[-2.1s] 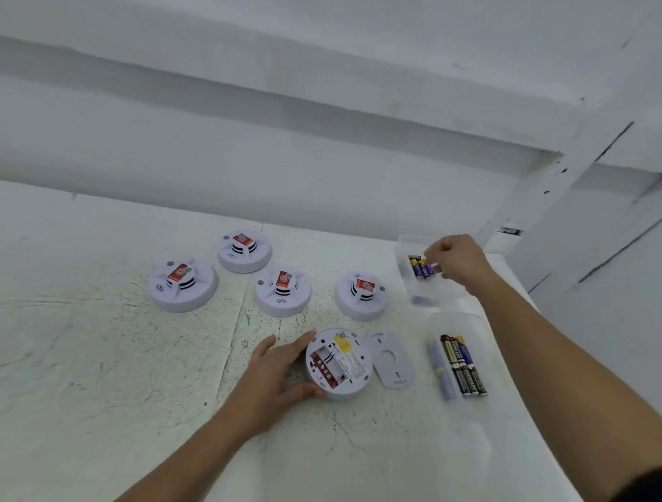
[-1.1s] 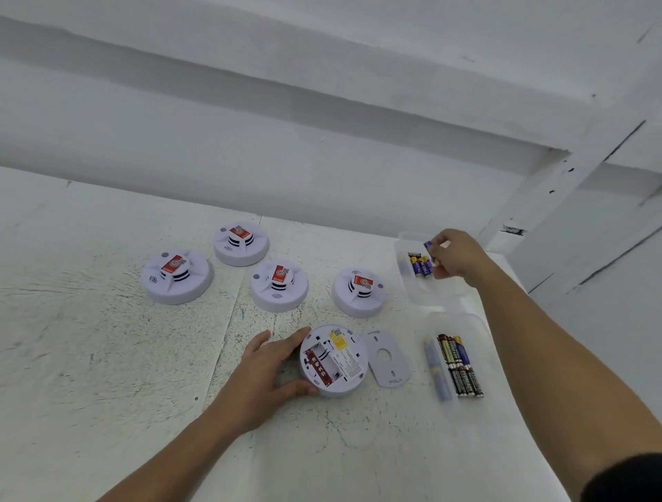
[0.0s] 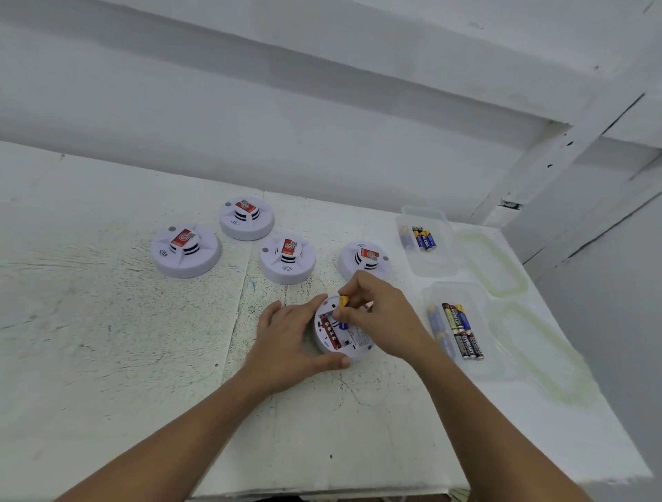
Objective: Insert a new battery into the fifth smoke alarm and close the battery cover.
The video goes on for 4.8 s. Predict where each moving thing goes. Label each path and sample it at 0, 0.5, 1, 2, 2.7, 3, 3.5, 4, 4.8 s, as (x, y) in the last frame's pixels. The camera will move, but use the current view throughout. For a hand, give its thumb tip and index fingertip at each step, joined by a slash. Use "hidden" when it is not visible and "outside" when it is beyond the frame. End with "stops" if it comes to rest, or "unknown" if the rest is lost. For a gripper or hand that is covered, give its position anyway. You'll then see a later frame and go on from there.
blue and yellow battery: (342, 312) (339, 325) (341, 328) (340, 332) (339, 330) (339, 332) (340, 336) (340, 337) hidden
white battery cover plate: (394, 323) (394, 323) (394, 323) (394, 323) (394, 323) (394, 323) (388, 321) (388, 309) (345, 337)
left hand: (353, 359)/(329, 288) (352, 356)/(327, 288) (351, 354)/(326, 295) (352, 356)/(325, 294) (350, 357)/(326, 293) (350, 356)/(326, 291) (352, 370)/(332, 297) (351, 375)/(333, 300) (351, 377)/(333, 300)
right hand: (333, 310)/(341, 297) (326, 324)/(338, 311) (328, 330)/(337, 314) (331, 311)/(333, 290) (342, 302)/(342, 286) (392, 305)/(382, 304) (383, 328)/(392, 330) (388, 308)/(384, 316) (360, 345)/(354, 339)

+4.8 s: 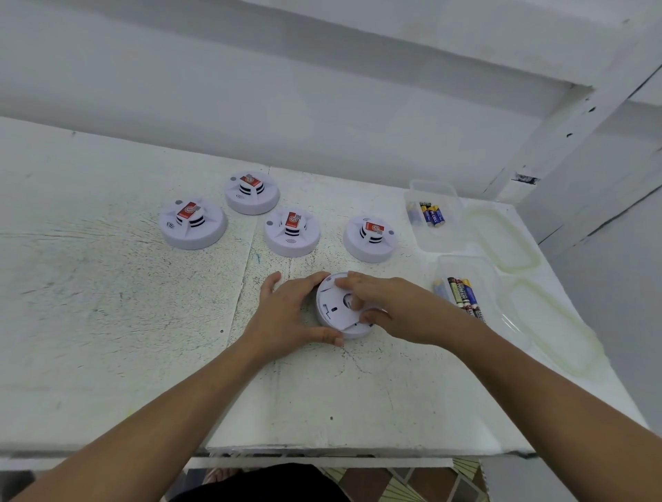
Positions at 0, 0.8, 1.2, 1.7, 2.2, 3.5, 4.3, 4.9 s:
white round smoke alarm: (344, 305) (343, 304) (345, 305) (349, 304) (351, 302) (354, 299) (369, 268) (361, 277)
white battery cover plate: (345, 304) (344, 303) (346, 304) (352, 302) (353, 299) (356, 294) hidden hidden
left hand: (350, 342)/(335, 270) (350, 342)/(335, 271) (354, 343)/(335, 273) (354, 338)/(350, 283) (362, 337)/(352, 285) (365, 333)/(352, 284) (341, 272)/(350, 280) (335, 287)/(341, 282)
right hand: (362, 314)/(356, 308) (350, 317)/(329, 299) (351, 318)/(329, 301) (351, 328)/(349, 284) (350, 326)/(364, 288) (356, 310)/(361, 280) (390, 268)/(382, 257) (384, 278)/(372, 271)

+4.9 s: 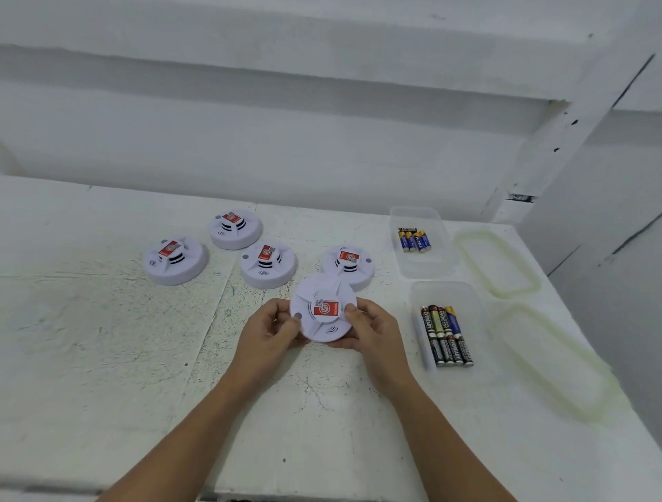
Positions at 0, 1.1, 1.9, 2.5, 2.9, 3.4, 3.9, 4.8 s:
left hand: (297, 318)/(304, 313) (296, 319)/(306, 313) (296, 320)/(305, 312) (296, 318)/(305, 313) (296, 320)/(305, 316) (296, 320)/(305, 315) (300, 319)/(305, 313) (298, 296)/(300, 289)
right hand: (348, 308)/(337, 300) (348, 311)/(338, 306) (348, 311)/(338, 306) (346, 311)/(337, 307) (347, 312)/(336, 308) (347, 312)/(337, 308) (347, 312)/(336, 307) (336, 306)/(335, 286)

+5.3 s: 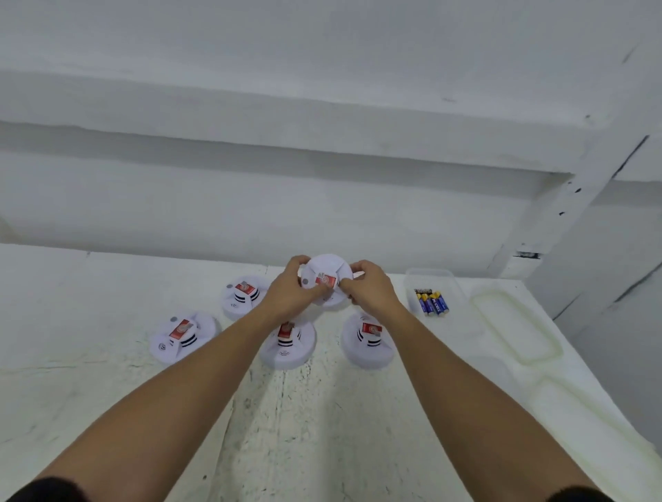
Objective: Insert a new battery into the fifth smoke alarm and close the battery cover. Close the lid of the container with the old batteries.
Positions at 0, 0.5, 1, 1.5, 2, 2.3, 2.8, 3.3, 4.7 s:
white round smoke alarm: (327, 279) (333, 287) (331, 295) (316, 292) stops
large clear green-rimmed lid: (595, 435) (595, 435) (595, 435) (595, 435) (595, 435) (611, 455) outside (547, 386) (475, 414)
left hand: (331, 281)/(313, 259) (331, 290)/(318, 275) (328, 301)/(318, 285) (362, 287)/(356, 272) (574, 376)/(564, 356) (584, 443)/(581, 402) (652, 451)/(630, 383) (554, 387)/(522, 356) (476, 409)/(459, 391)
right hand: (340, 282)/(345, 273) (341, 288)/(350, 291) (347, 294)/(355, 297) (407, 274)/(401, 266) (590, 374)/(585, 367) (608, 422)/(622, 409) outside (609, 390)/(608, 380) (537, 413)/(527, 404)

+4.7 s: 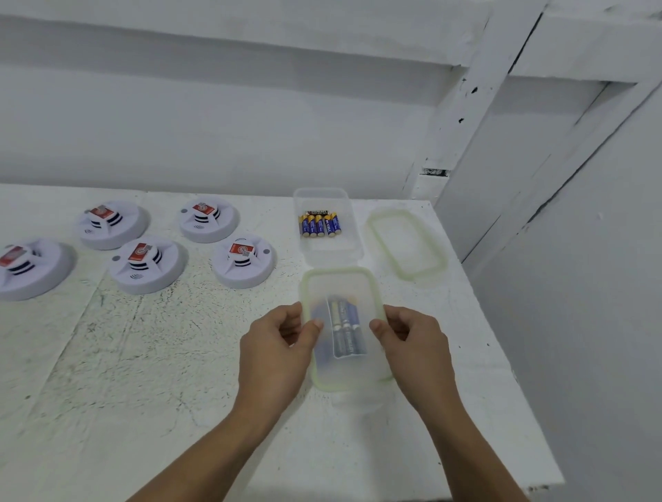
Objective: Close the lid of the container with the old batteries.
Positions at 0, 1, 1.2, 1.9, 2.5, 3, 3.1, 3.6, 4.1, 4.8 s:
large clear green-rimmed lid: (344, 327) (345, 344) stops
small clear green-rimmed lid: (407, 244) (407, 244) (407, 244) (407, 244) (407, 244) (407, 244) (409, 238) (446, 241) (384, 198) (329, 221)
left hand: (316, 317)/(305, 302) (331, 323)/(332, 289) (330, 325)/(332, 291) (328, 325)/(330, 295) (347, 310)/(355, 258) (409, 261)/(392, 255) (409, 271)/(388, 246) (437, 261)/(417, 231) (366, 197)/(339, 157) (309, 220)/(281, 197)
right hand: (377, 317)/(372, 311) (348, 437)/(367, 328) (347, 425)/(364, 325) (345, 418)/(366, 329) (398, 293)/(390, 300) (433, 245)/(451, 249) (424, 244)/(449, 248) (465, 245)/(478, 234) (405, 194)/(405, 192) (344, 218)/(355, 221)

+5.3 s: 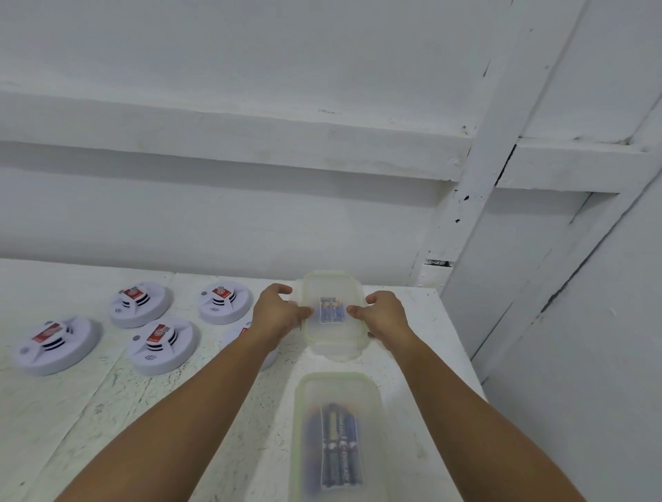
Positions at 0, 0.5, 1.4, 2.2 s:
left hand: (314, 312)/(291, 292) (310, 313)/(305, 312) (333, 347)/(320, 301) (326, 357)/(319, 307)
right hand: (348, 306)/(367, 309) (349, 310)/(363, 315) (329, 275)/(331, 279) (331, 276)/(331, 284)

